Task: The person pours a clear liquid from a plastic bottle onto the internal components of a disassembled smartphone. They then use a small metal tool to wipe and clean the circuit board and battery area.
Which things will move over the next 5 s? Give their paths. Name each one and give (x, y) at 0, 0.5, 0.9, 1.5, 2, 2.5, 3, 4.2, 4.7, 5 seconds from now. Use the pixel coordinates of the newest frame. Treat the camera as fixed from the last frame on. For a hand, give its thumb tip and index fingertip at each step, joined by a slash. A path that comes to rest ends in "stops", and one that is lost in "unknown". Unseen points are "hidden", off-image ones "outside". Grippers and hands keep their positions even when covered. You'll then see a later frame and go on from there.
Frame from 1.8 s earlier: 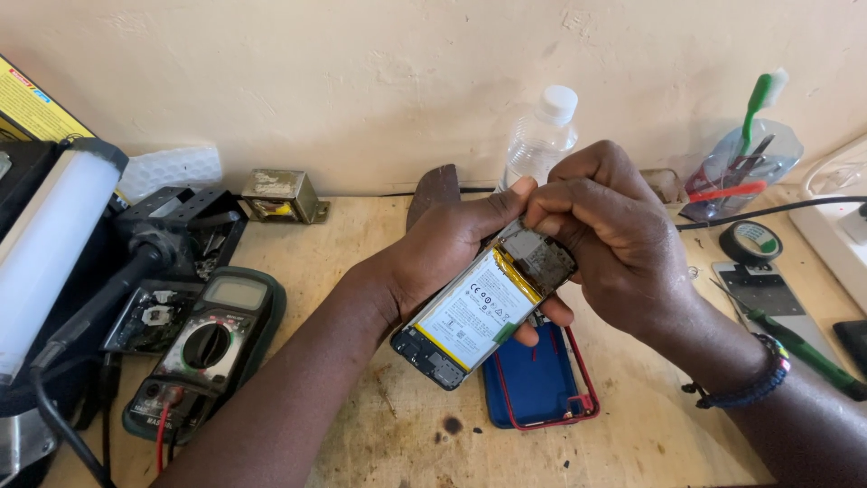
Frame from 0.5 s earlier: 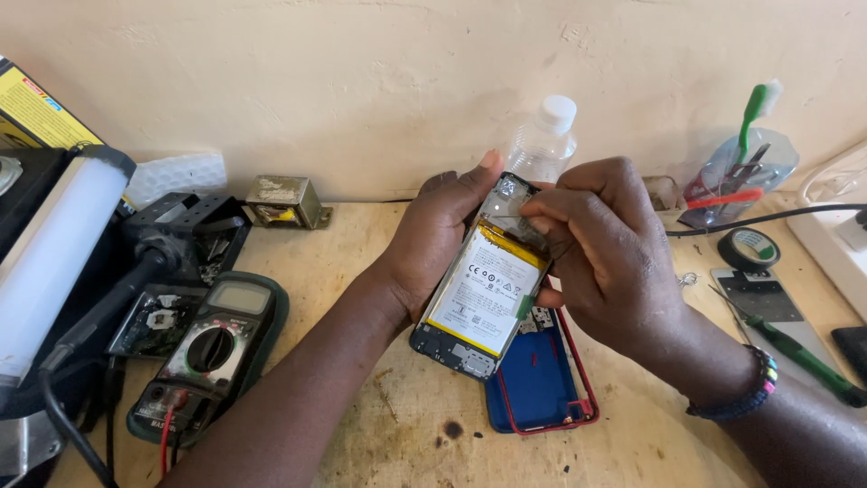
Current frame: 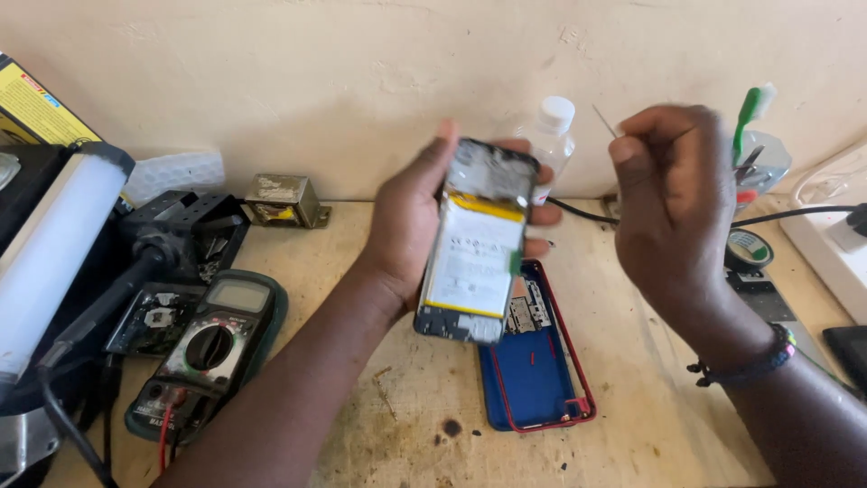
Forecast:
opened smartphone with exposed battery: (478, 241) (470, 237) (477, 247) (491, 293) (491, 293) (506, 298) (510, 304) (517, 311) stops
clear plastic bottle with white cap: (540, 159) (540, 159) (539, 161) (573, 171) (588, 175) (587, 163) (590, 154) (578, 139) stops
thin metal needle tool: (606, 122) (592, 115) (583, 110) (560, 130) (538, 149) (531, 157) (536, 156) (548, 146) stops
left hand: (450, 127)/(530, 149) (422, 144)/(476, 150) (437, 156)/(488, 166) (501, 179)/(552, 222) (495, 182)/(538, 226) (501, 181)/(564, 214) (506, 183)/(572, 220) (529, 186)/(593, 233) stops
right hand: (629, 143)/(633, 130) (539, 182)/(571, 131) (537, 195)/(552, 125) (551, 194)/(565, 124) (573, 193)/(545, 166) (567, 187)/(535, 172) (563, 187)/(538, 169) (571, 165)/(543, 160) stops

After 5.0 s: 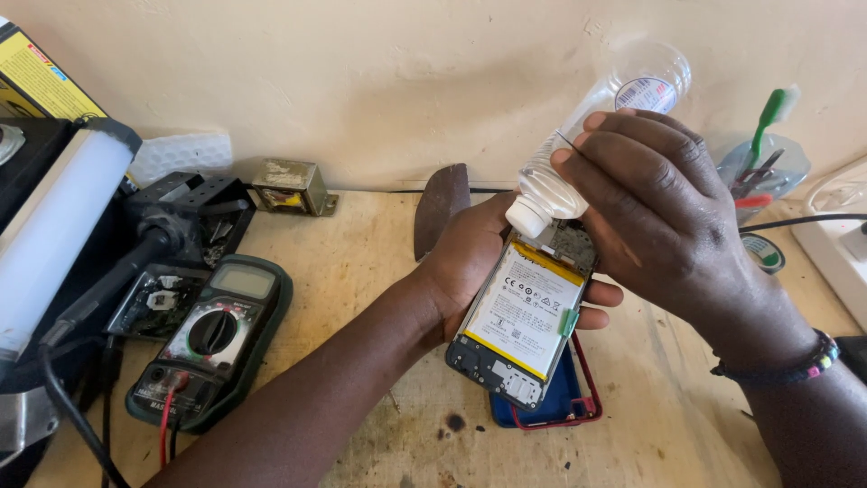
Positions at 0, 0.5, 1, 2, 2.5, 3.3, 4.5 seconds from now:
opened smartphone with exposed battery: (524, 309) (523, 309) (462, 211) (516, 262) (519, 311) (517, 312) (512, 312)
clear plastic bottle with white cap: (601, 134) (602, 135) (595, 146) (590, 151) stops
left hand: (547, 186)/(606, 231) (543, 187)/(604, 237) (418, 102)/(483, 118) (492, 150)/(556, 168) (550, 183)/(610, 249) (552, 185)/(613, 250) (554, 183)/(608, 260)
right hand: (583, 164)/(560, 155) (601, 162)/(568, 152) (584, 177)/(635, 124) (634, 160)/(599, 173) (586, 189)/(561, 206) (585, 196)/(559, 216) (593, 208)/(555, 217)

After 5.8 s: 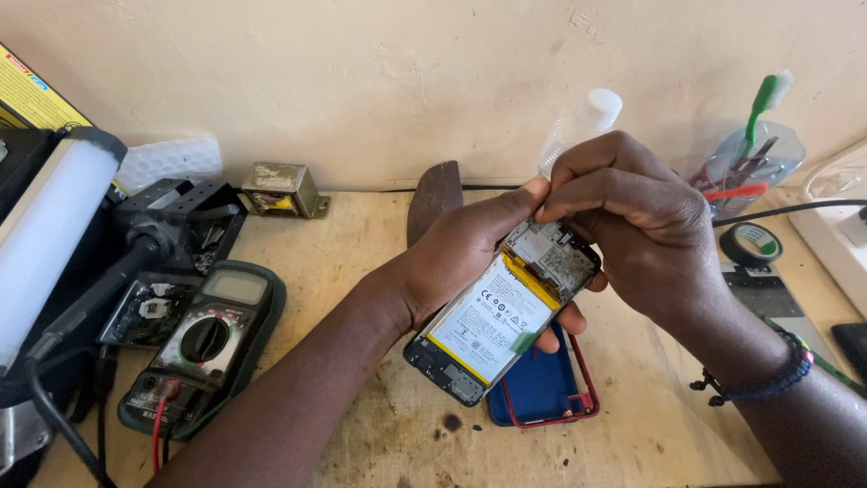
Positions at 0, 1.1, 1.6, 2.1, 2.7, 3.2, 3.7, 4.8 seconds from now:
opened smartphone with exposed battery: (503, 308) (503, 308) (502, 308) (502, 306) (491, 285) (490, 286) (489, 284) (495, 277)
left hand: (542, 177)/(600, 252) (540, 178)/(599, 248) (538, 179)/(598, 252) (542, 177)/(599, 255) (514, 153)/(572, 194) (512, 156)/(574, 195) (513, 155)/(569, 188) (501, 156)/(533, 214)
right hand: (564, 202)/(545, 219) (568, 202)/(544, 218) (566, 202)/(545, 221) (571, 198)/(543, 211) (565, 200)/(543, 199) (568, 216)/(544, 212) (563, 212)/(542, 204) (534, 217)/(527, 211)

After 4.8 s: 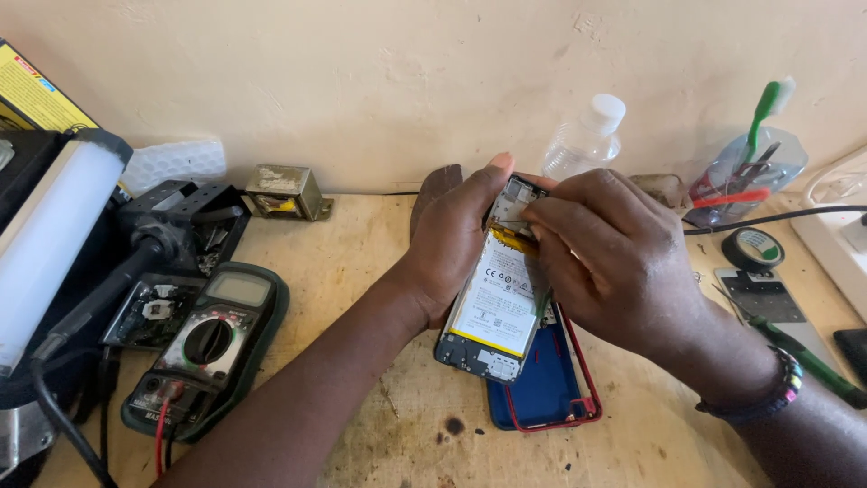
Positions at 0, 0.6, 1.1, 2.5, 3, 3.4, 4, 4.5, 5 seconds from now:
left hand: (507, 159)/(538, 216) (491, 156)/(557, 180) (494, 160)/(561, 178) (494, 163)/(560, 181) (495, 160)/(563, 182) (497, 159)/(563, 180) (499, 159)/(567, 180) stops

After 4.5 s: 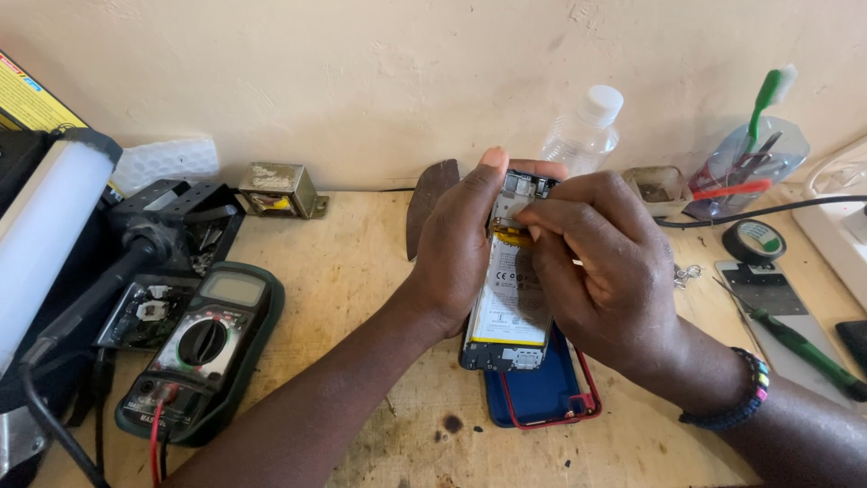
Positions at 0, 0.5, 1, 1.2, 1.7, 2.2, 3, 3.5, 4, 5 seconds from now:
left hand: (493, 154)/(567, 175) (494, 154)/(568, 176) (496, 153)/(570, 177) (496, 152)/(572, 178) (492, 149)/(568, 172) (493, 149)/(568, 174) (500, 153)/(573, 175) (501, 155)/(575, 175) (514, 155)/(579, 181) (513, 157)/(568, 198)
right hand: (543, 218)/(525, 216) (540, 220)/(524, 215) (544, 221)/(523, 213) (542, 222)/(523, 213) (544, 218)/(526, 209) (545, 219)/(526, 210) (541, 220)/(524, 213) (544, 217)/(525, 217) (565, 202)/(534, 218) (583, 208)/(528, 214)

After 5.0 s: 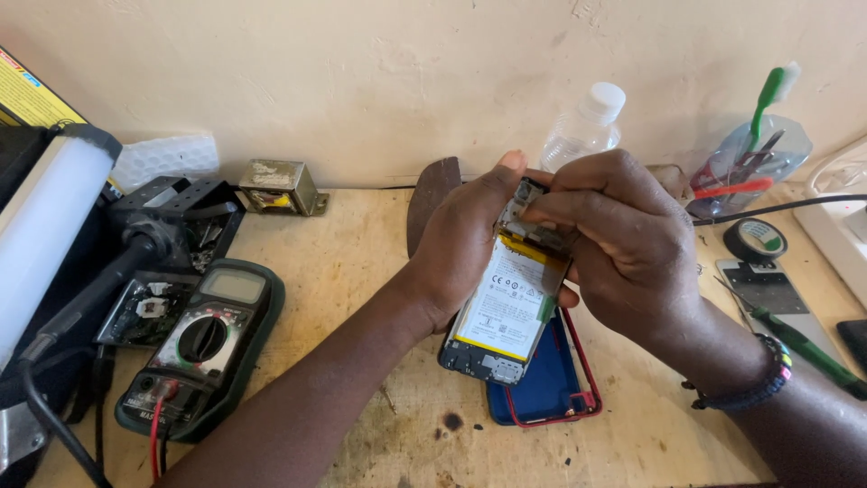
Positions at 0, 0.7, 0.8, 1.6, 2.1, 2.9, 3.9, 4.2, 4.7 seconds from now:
left hand: (515, 155)/(570, 196) (514, 147)/(578, 203) (511, 148)/(572, 199) (507, 150)/(537, 218) (508, 150)/(535, 218) (507, 151)/(541, 217) (508, 148)/(551, 211) stops
right hand: (585, 206)/(529, 212) (588, 198)/(550, 195) (587, 198)/(548, 196) (572, 199)/(542, 198) (571, 200)/(542, 199) (562, 205)/(536, 202) (568, 201)/(539, 198) (574, 205)/(537, 203) (564, 204)/(535, 203)

